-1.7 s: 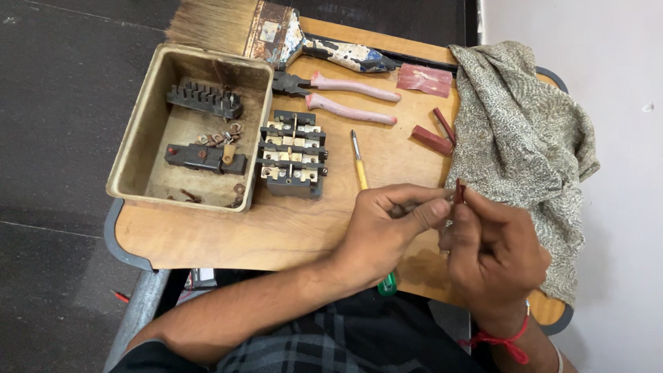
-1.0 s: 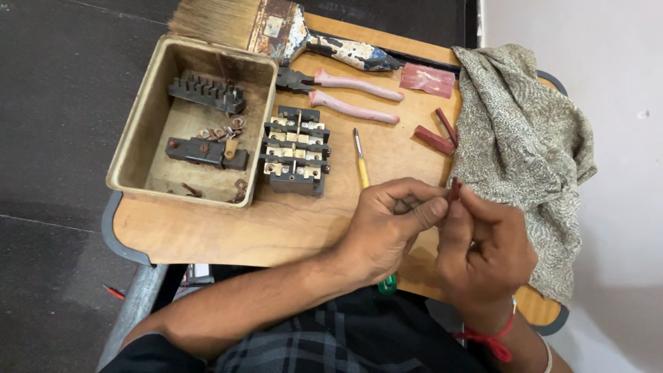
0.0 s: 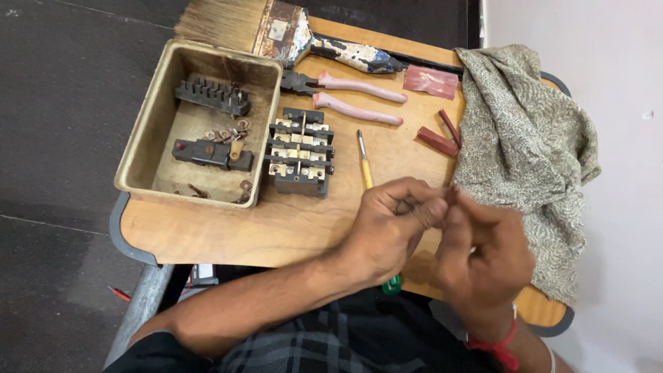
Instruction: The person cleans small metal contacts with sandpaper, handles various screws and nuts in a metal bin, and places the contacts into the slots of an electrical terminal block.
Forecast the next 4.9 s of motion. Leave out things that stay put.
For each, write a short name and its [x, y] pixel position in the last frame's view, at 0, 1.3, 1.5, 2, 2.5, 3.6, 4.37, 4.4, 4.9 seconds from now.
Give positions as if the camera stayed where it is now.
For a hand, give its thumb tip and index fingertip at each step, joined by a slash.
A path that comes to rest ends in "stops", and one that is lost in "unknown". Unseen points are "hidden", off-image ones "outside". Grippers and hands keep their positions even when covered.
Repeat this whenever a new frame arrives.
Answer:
folded red sandpaper strip: [452, 197] [470, 186] [454, 202] [451, 205] [460, 193] [472, 203] [454, 205] stops
small metal contact: hidden [461, 210] [459, 210] [456, 210] [453, 210] [447, 208] [450, 201] [449, 201] [444, 199]
left hand: [439, 208]/[445, 201] [446, 219]/[450, 214] [436, 205]/[443, 200] [435, 211]/[438, 207] [442, 222]/[447, 215] [436, 211]/[439, 216] [438, 204]/[450, 191] [438, 203]/[448, 191] [435, 202]/[439, 196]
right hand: [455, 205]/[467, 198] [479, 195]/[480, 188] [461, 213]/[467, 204] [462, 213]/[462, 203] [472, 205]/[474, 187] [488, 210]/[480, 197] [464, 206]/[467, 194] [463, 206]/[466, 193] [456, 208]/[460, 198]

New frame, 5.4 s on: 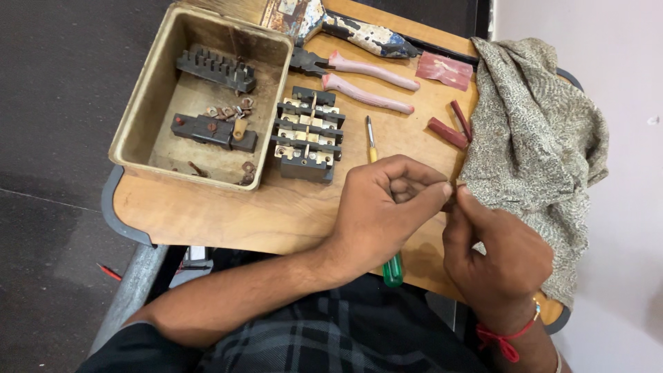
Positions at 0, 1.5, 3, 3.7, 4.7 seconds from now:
right hand: [455, 202]/[465, 193] [469, 207]/[467, 188] [461, 199]/[472, 208] stops

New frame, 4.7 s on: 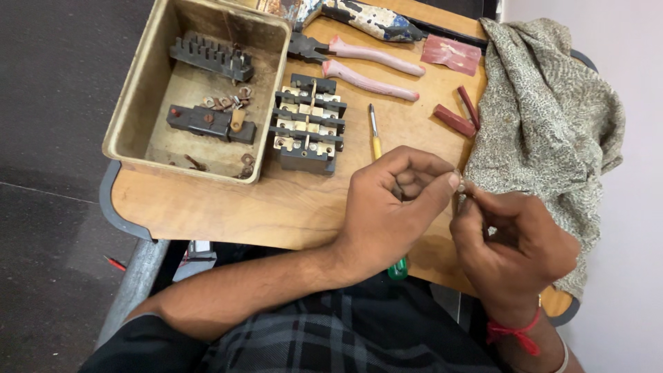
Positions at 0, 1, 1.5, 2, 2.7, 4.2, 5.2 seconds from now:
folded red sandpaper strip: [463, 197] [466, 191] [470, 190] [463, 188] [463, 189] [516, 191] [491, 208]
small metal contact: [460, 183] [462, 184] [460, 185] [456, 182] [455, 177] [471, 190] [481, 201]
left hand: [453, 180]/[452, 174] [452, 184]/[450, 175] [452, 186]/[450, 179] [447, 180]/[446, 176] [446, 180]/[445, 174] [463, 200]/[468, 190] [467, 211]/[472, 202]
right hand: [468, 192]/[481, 200] [472, 194]/[480, 189] [473, 195]/[493, 188] [465, 193]/[481, 196] [462, 196]/[482, 197] [517, 200]/[524, 179] [496, 217]/[516, 206]

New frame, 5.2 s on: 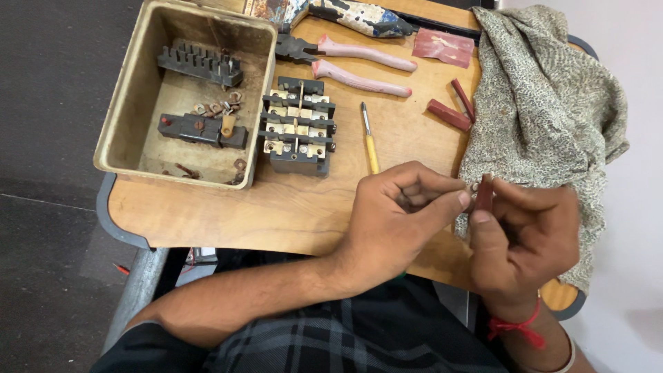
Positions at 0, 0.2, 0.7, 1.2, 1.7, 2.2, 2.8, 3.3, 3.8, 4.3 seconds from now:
folded red sandpaper strip: [483, 197] [488, 194] [484, 191] [485, 189] [483, 186] [473, 191] [477, 187] [472, 190] [497, 181] [485, 167]
small metal contact: [471, 191] [472, 193] [470, 189] [473, 191] [471, 183] [464, 179] [465, 182] [461, 181] [458, 179] [472, 182]
left hand: [458, 202]/[462, 192] [459, 205]/[462, 197] [460, 200]/[461, 193] [461, 204]/[464, 196] [458, 199]/[461, 185] [455, 195]/[454, 184] [455, 196]/[455, 185] [452, 196]/[453, 183] [449, 192]/[448, 182] [459, 199]/[465, 179]
right hand: [488, 206]/[507, 194] [494, 205]/[518, 189] [491, 203]/[509, 193] [493, 199]/[508, 189] [490, 193]/[506, 187] [479, 201]/[491, 194] [484, 197]/[496, 193] [481, 195]/[486, 191] [502, 189]/[508, 184] [488, 185]/[483, 170]

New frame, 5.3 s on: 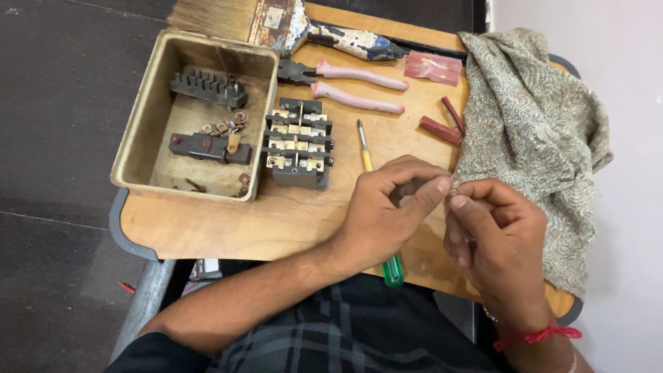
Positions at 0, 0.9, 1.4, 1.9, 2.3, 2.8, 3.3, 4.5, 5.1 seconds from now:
folded red sandpaper strip: hidden [457, 186] [454, 189] [442, 182] [446, 180] [443, 179] [445, 178] hidden hidden
small metal contact: [454, 188] [449, 193] [444, 185] [439, 178] hidden hidden hidden hidden [438, 182]
left hand: [445, 188]/[450, 181] [443, 198]/[441, 196] [443, 200]/[440, 199] [433, 186]/[430, 188] [442, 201]/[434, 207] [437, 194]/[434, 194] [438, 196]/[438, 197] [435, 194]/[435, 194] [423, 179]/[429, 181]
right hand: [458, 199]/[450, 201] [462, 194]/[477, 180] [458, 200]/[465, 192] [445, 202]/[447, 190] [457, 187]/[460, 174] [455, 186]/[455, 174] [457, 186]/[457, 174] [449, 195]/[453, 181] [476, 188]/[474, 158]

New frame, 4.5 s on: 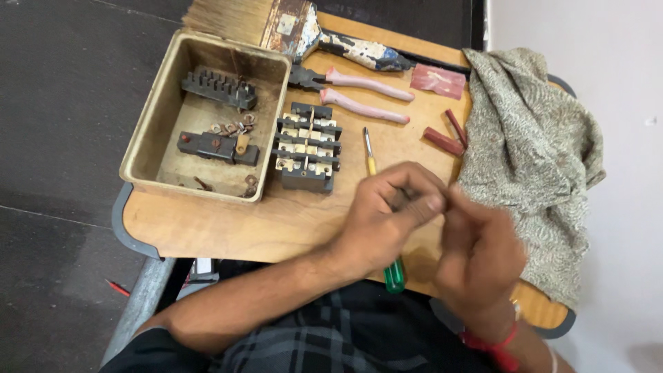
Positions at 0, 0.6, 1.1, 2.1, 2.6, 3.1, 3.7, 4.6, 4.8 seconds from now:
small metal contact: hidden [443, 191] [450, 199] [469, 213] [479, 215] [489, 218] [490, 221] [489, 215] [489, 214]
left hand: [440, 202]/[440, 202] [430, 187]/[434, 189] [445, 191]/[443, 196] [466, 223]/[471, 223] [489, 246]/[487, 231] [485, 241]/[489, 216] [470, 240]/[487, 221] [468, 221]/[473, 209] [460, 238]/[484, 220]
right hand: [455, 203]/[459, 189] [479, 198]/[477, 168] [589, 272]/[550, 265] [480, 230]/[480, 206] [509, 227]/[495, 207] [509, 231]/[501, 218] [513, 234]/[510, 218] [552, 218]/[526, 220] [503, 217]/[483, 226]

